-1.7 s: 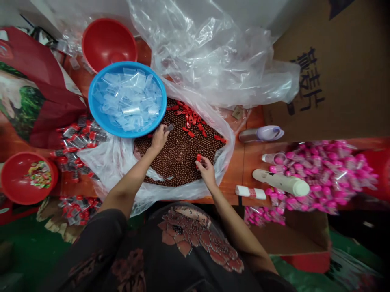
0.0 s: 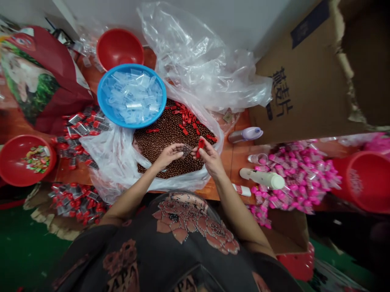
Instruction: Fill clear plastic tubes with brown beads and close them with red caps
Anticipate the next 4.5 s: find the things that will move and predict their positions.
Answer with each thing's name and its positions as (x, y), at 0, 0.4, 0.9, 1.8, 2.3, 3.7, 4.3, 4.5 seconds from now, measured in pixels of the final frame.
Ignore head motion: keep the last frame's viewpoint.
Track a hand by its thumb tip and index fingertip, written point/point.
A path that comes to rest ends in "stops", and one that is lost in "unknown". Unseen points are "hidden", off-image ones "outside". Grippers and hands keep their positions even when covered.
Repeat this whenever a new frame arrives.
clear plastic tube: (185, 149) (182, 153) (187, 162) (185, 168) (184, 167) hidden hidden hidden
red cap: (201, 144) (188, 151) (188, 154) (187, 160) (187, 161) hidden hidden hidden
red cap: hidden hidden hidden hidden hidden hidden (162, 141) (180, 142)
left hand: (184, 154)/(185, 146) (182, 158)/(183, 149) (182, 148)/(191, 152) (186, 154)/(194, 154) (187, 153)/(192, 151) (85, 114)/(93, 119) (139, 110)/(140, 105) (139, 109)/(140, 105)
right hand: (200, 149)/(200, 137) (191, 157)/(187, 146) (185, 166)/(186, 150) (193, 164)/(189, 158) (193, 162)/(193, 154) (154, 150)/(151, 142) (166, 145)/(164, 139) (177, 147)/(180, 138)

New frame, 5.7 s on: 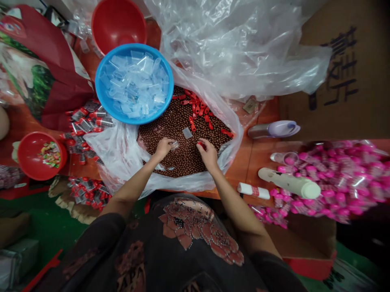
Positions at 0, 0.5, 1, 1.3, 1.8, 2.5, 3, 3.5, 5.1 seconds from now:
clear plastic tube: (174, 145) (193, 141) (193, 142) (194, 145) (197, 156) (196, 160) (196, 164) (195, 169) hidden
red cap: (201, 144) (215, 162) (206, 159) (212, 153) (208, 153) (205, 159) (202, 162) (201, 164) (152, 147)
left hand: (175, 146)/(176, 142) (194, 143)/(196, 140) (195, 145)/(195, 140) (195, 149)/(196, 142) (198, 161)/(200, 153) (203, 165)/(205, 156) (199, 162)/(199, 153) (199, 160)/(198, 158) (145, 141)/(152, 143)
right hand: (199, 145)/(199, 139) (211, 161)/(214, 158) (208, 163)/(207, 158) (211, 159)/(211, 154) (207, 160)/(208, 149) (209, 164)/(209, 159) (205, 169)/(202, 160) (205, 169)/(205, 158) (171, 174)/(174, 151)

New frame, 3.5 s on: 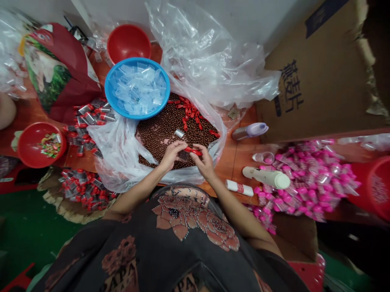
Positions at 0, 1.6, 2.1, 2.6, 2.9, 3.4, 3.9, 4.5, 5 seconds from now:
red cap: (189, 150) (149, 138) hidden hidden hidden hidden hidden hidden hidden
clear plastic tube: (180, 133) (180, 133) (180, 133) (174, 137) (175, 137) (190, 136) (191, 142) (185, 144) (190, 150)
red cap: hidden hidden (185, 124) (196, 138) (196, 148) (205, 148) (198, 136) (187, 139) (186, 141)
left hand: (187, 146)/(187, 146) (143, 131)/(149, 136) (128, 118)/(131, 116) (174, 137)/(175, 135) (177, 133)/(176, 134) (191, 134)/(190, 133) (189, 142)/(192, 138) (188, 147)/(192, 143) (187, 144)/(189, 143)
right hand: (192, 153)/(192, 145) (164, 164)/(167, 143) (185, 127)/(185, 123) (192, 142)/(193, 140) (193, 151)/(192, 149) (201, 152)/(199, 149) (198, 142)/(199, 135) (194, 145)/(190, 138) (185, 154)/(191, 136)

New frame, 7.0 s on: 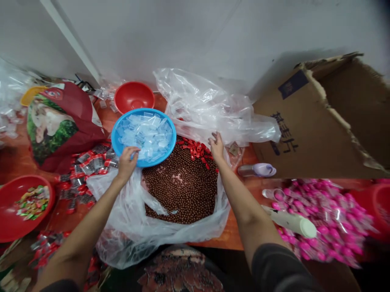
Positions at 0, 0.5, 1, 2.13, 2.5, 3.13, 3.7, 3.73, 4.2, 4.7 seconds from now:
pile of red caps: (196, 150) (196, 148) (201, 154) (195, 172) (196, 173) (196, 171) (195, 175) (195, 176) (187, 176) (187, 176)
clear plastic tube: hidden hidden hidden (200, 174) (200, 174) (200, 174) (200, 174) (200, 174) (199, 178) (198, 183)
left hand: (137, 153)/(140, 151) (184, 146)/(183, 140) (202, 139)/(199, 136) (183, 136)/(177, 130) (191, 145)/(189, 144) (194, 146)/(193, 143) (184, 174)/(186, 172) (182, 175)/(184, 174) (200, 176)/(204, 175) (198, 184)/(200, 179)
right hand: (210, 141)/(211, 133) (209, 147)/(207, 143) (209, 151)/(212, 147) (211, 177)/(205, 168) (211, 182)/(206, 175) (220, 168)/(218, 162) (213, 174)/(207, 168) (214, 178)/(209, 172) (201, 195)/(194, 190) (211, 201)/(204, 197)

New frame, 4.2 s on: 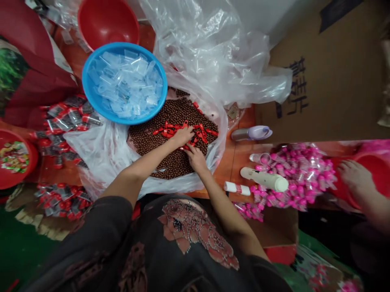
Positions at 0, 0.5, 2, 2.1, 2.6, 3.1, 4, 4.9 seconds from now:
clear plastic tube: (188, 140) (187, 145) (175, 164) (178, 164) (183, 162) (189, 158) (176, 163) (178, 161)
red cap: hidden hidden (196, 161) (198, 161) (204, 157) (203, 162) (203, 164) (197, 160)
left hand: (190, 138)/(193, 137) (187, 146)/(189, 141) (173, 165)/(176, 161) (176, 165)/(179, 161) (183, 165)/(186, 160) (188, 162)/(189, 154) (179, 165)/(178, 159) (179, 169)/(180, 158)
right hand: (189, 156)/(182, 151) (197, 161)/(191, 158) (198, 165)/(197, 158) (199, 164)/(198, 157) (203, 162)/(203, 158) (206, 160)/(207, 156) (207, 157)/(208, 154) (188, 159)/(187, 157)

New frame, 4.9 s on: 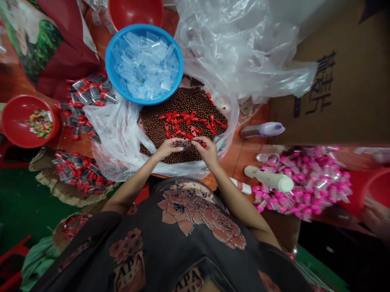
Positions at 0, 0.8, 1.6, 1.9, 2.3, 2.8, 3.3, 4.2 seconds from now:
clear plastic tube: (183, 144) (188, 139) (189, 144) stops
red cap: (202, 144) (204, 145) (197, 142) (197, 143) (199, 142) (196, 140) (194, 139) (194, 137)
left hand: (183, 150)/(186, 142) (187, 143)/(189, 134) (194, 148)/(197, 138) (195, 148)/(198, 137) (197, 148)/(199, 135) (195, 139)/(196, 135) (193, 136)/(193, 134) (183, 128)/(195, 130)
right hand: (193, 142)/(192, 140) (210, 140)/(211, 136) (203, 140)/(205, 141) (203, 141)/(203, 145) (204, 140)/(205, 143) (203, 139)/(208, 136) (195, 146)/(193, 140) (185, 152)/(194, 132)

